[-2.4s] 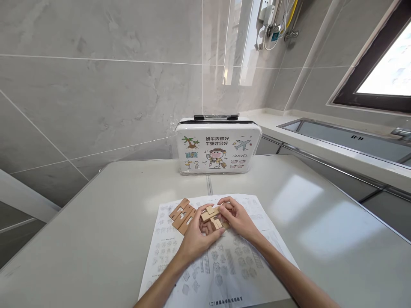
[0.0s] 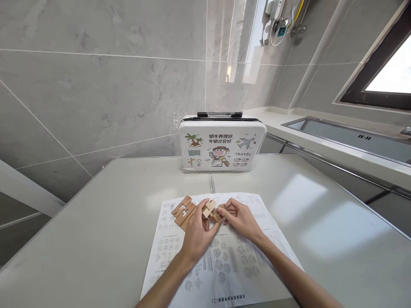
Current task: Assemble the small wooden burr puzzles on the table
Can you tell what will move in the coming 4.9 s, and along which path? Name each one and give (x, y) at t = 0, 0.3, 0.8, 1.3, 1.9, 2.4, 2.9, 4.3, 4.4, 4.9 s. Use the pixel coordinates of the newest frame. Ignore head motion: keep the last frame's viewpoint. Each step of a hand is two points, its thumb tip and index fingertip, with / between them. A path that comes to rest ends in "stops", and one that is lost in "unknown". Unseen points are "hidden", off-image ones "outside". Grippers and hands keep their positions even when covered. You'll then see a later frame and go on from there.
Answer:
light notched wooden block: (218, 214) (218, 214) (216, 212) (216, 210) (220, 215) (237, 190) (252, 190) stops
light notched wooden block: (209, 209) (210, 210) (212, 211) (211, 213) (215, 219) (238, 190) (253, 190) stops
light notched wooden block: (213, 213) (213, 214) (214, 214) (215, 215) (218, 218) (236, 190) (251, 189) stops
left hand: (222, 219)/(211, 201) (222, 220)/(212, 203) (221, 220)/(213, 203) (225, 223)/(214, 202) (228, 233)/(220, 204) (222, 218)/(216, 207) (222, 219)/(219, 212) (202, 212)/(198, 200) (202, 212)/(196, 198) (186, 203)/(177, 203)
right hand: (218, 209)/(226, 213) (217, 209)/(223, 215) (217, 215)/(221, 217) (222, 204)/(218, 204) (222, 206)/(233, 227) (236, 191)/(235, 196) (249, 188)/(251, 191) (233, 195)/(238, 202) (231, 196)/(236, 203) (226, 198)/(229, 205)

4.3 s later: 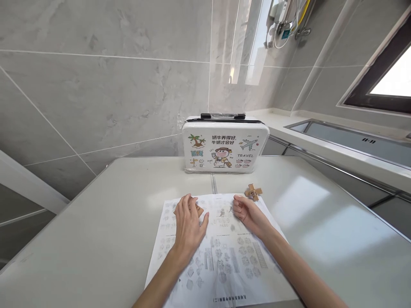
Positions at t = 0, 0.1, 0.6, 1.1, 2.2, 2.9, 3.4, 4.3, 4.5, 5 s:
flat brown notched wooden slat: hidden hidden (185, 202) (186, 204) (192, 201) (202, 208) (207, 215) stops
flat brown wooden slat with slot: (199, 210) (199, 210) (199, 210) (199, 210) (206, 226) (217, 205) stops
left hand: (204, 212)/(200, 200) (204, 212)/(198, 198) (188, 202)/(180, 202) (187, 205)/(182, 212) (190, 202)/(191, 215) (200, 212)/(206, 216) (208, 219)/(209, 226) (208, 218)/(207, 227) stops
right hand: (235, 196)/(240, 202) (233, 196)/(238, 203) (228, 198)/(231, 205) (222, 204)/(225, 210) (210, 235)/(202, 225) (220, 205)/(216, 200) (221, 205)/(213, 201) (218, 211)/(211, 199) stops

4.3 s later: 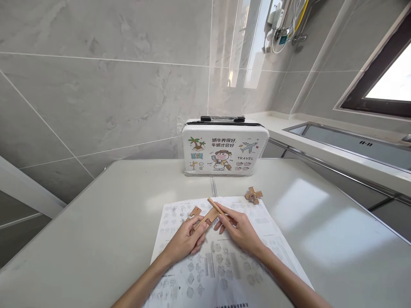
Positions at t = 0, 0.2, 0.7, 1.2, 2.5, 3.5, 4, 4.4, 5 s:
flat brown notched wooden slat: (207, 220) (207, 220) (207, 219) (207, 219) (207, 220) (208, 219) (206, 216) (186, 200) (194, 205)
flat brown notched wooden slat: (193, 215) (193, 215) (193, 215) (193, 215) (193, 215) (193, 215) (193, 215) (193, 215) (203, 234)
flat brown wooden slat with slot: (218, 209) (218, 209) (218, 209) (216, 209) (212, 216) (212, 219) (211, 217) (187, 199) (194, 203)
left hand: (209, 223)/(208, 232) (209, 223)/(209, 231) (209, 224)/(207, 233) (208, 223)/(208, 233) (209, 222)/(210, 231) (212, 224)/(209, 234) (207, 221)/(210, 229) (187, 204)/(191, 212) (194, 207)/(201, 210)
right hand: (219, 215)/(211, 203) (219, 216)/(212, 202) (220, 216)/(211, 203) (219, 218)/(210, 203) (217, 223)/(207, 206) (216, 228)/(205, 211) (216, 227)/(209, 208) (220, 225)/(217, 202) (210, 236)/(206, 229)

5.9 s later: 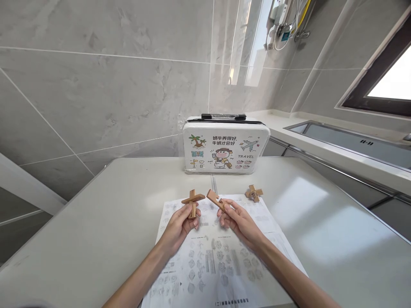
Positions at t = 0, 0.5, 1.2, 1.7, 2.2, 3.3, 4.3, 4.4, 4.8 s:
flat brown notched wooden slat: (193, 203) (203, 214) (207, 217) (210, 222) (214, 221) (227, 196) (229, 193) stops
flat brown notched wooden slat: (218, 201) (214, 209) (212, 214) (210, 218) (212, 218) (227, 196) (229, 192) stops
flat brown wooden slat with slot: (193, 198) (202, 208) (208, 212) (211, 218) (213, 218) (226, 195) (227, 191) stops
left hand: (194, 205)/(199, 208) (204, 214)/(208, 222) (204, 218)/(210, 226) (209, 227)/(212, 238) (209, 231)/(208, 244) (206, 217)/(203, 229) (208, 220)/(206, 229) stops
right hand: (225, 204)/(219, 204) (223, 211)/(220, 209) (219, 217)/(216, 223) (216, 219)/(216, 230) (219, 225)/(218, 233) (232, 198)/(230, 203) (218, 217)/(214, 218) stops

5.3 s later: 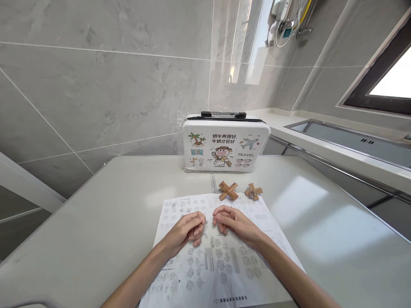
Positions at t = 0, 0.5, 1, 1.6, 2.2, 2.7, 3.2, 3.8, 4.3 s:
light notched wooden block: (253, 192) (253, 192) (253, 192) (253, 192) (253, 192) (253, 192) (253, 191) (256, 188) (226, 204)
light notched wooden block: (254, 192) (254, 192) (254, 192) (254, 192) (254, 192) (254, 192) (254, 191) (256, 187) (225, 203)
light notched wooden block: (253, 192) (253, 192) (253, 192) (253, 192) (253, 192) (253, 192) (252, 190) (256, 188) (226, 203)
left hand: (206, 217)/(202, 227) (206, 218)/(202, 226) (206, 218)/(201, 227) (206, 217)/(202, 227) (206, 217)/(201, 227) (206, 219)/(201, 228) (205, 219)/(200, 229) (202, 216)/(198, 225) (196, 213)/(200, 212)
right hand: (216, 216)/(214, 217) (216, 217)/(214, 217) (216, 216)/(214, 217) (216, 217)/(213, 217) (226, 201)/(226, 212) (244, 189)/(244, 199) (251, 187)/(250, 193) (252, 185)/(247, 193) (218, 212)/(221, 226)

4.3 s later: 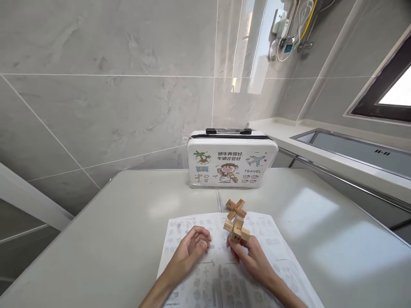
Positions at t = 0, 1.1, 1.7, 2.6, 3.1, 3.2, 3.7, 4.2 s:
light notched wooden block: (237, 231) (225, 232) (223, 229) (222, 227) (226, 226) (226, 228) (221, 232) (216, 233)
light notched wooden block: (236, 230) (219, 233) (215, 230) (215, 227) (203, 223) (205, 227) (209, 233) (207, 231)
light notched wooden block: (237, 229) (221, 236) (218, 233) (217, 233) (216, 236) (216, 236) (215, 238) (211, 239)
left hand: (206, 242)/(210, 239) (229, 251)/(221, 222) (226, 246)/(219, 221) (211, 233)/(214, 231) (202, 229)/(200, 236) (203, 232)/(200, 240) (219, 256)/(217, 224) (219, 251)/(210, 221)
right hand: (229, 238)/(232, 254) (221, 242)/(225, 243) (225, 235)/(223, 238) (226, 231)/(221, 233) (227, 235)/(233, 239) (228, 237)/(234, 241) (226, 241)/(227, 242) (223, 242)/(221, 240)

